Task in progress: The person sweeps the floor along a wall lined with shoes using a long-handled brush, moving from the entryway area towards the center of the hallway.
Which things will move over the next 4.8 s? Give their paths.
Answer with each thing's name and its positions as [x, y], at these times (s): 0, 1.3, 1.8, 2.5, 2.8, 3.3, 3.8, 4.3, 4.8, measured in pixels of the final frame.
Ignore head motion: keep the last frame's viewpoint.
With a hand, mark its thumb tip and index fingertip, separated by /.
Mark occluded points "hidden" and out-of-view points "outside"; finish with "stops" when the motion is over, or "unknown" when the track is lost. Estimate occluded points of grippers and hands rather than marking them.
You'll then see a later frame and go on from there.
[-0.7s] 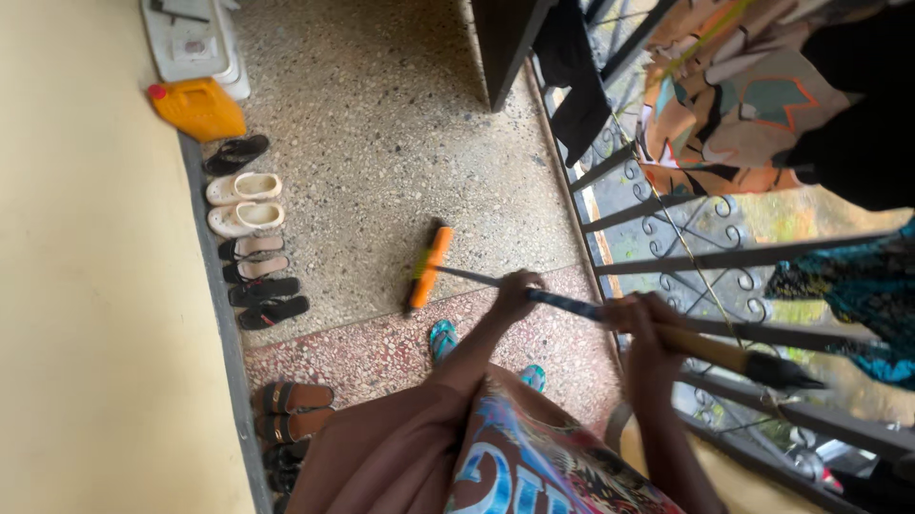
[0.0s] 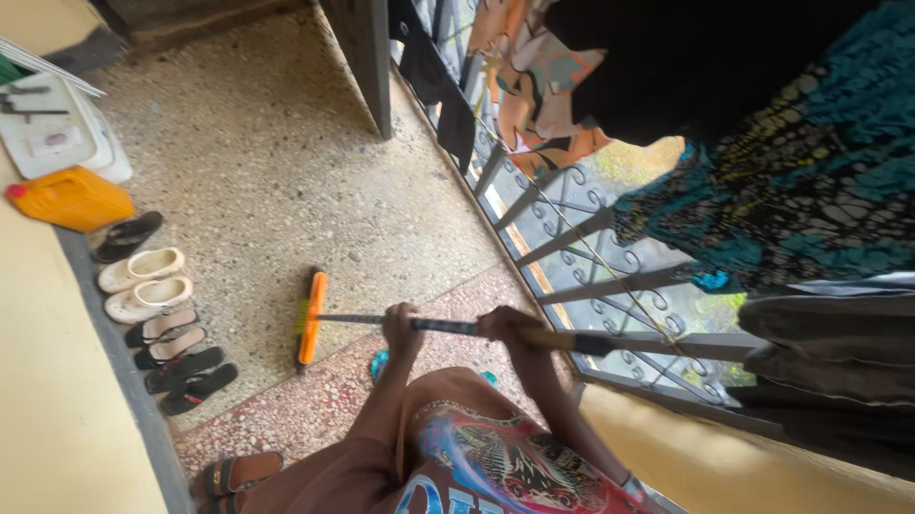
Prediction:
long-handled brush with orange head: [433, 326] [585, 321] [574, 358] [522, 326] [426, 306] [284, 336] [298, 260] [269, 226] [252, 193]
left hand: [431, 312]/[424, 307] [571, 299]/[556, 304] [551, 322]/[536, 332] [516, 298]/[506, 304] [427, 285]/[424, 281] [299, 331]/[302, 329] [320, 265]/[322, 259] [281, 240]/[283, 236] [270, 218]/[268, 213]
right hand: [501, 325]/[500, 336] [605, 348]/[624, 357] [592, 378]/[613, 383] [541, 351]/[560, 360] [444, 333]/[467, 339] [279, 307]/[303, 320] [275, 206]/[298, 226] [258, 161]/[276, 176] [234, 97]/[253, 104]

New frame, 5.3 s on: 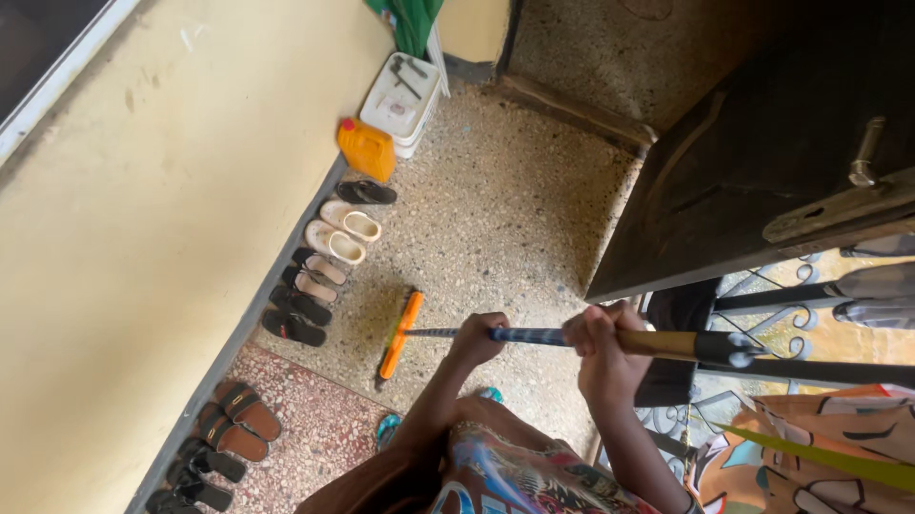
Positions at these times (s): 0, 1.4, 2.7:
long-handled brush with orange head: [518, 336] [486, 322] [496, 216]
left hand: [502, 333]/[504, 332] [475, 326]/[481, 327] [490, 235]/[492, 234]
right hand: [590, 311]/[597, 338] [535, 306]/[535, 332] [571, 184]/[572, 206]

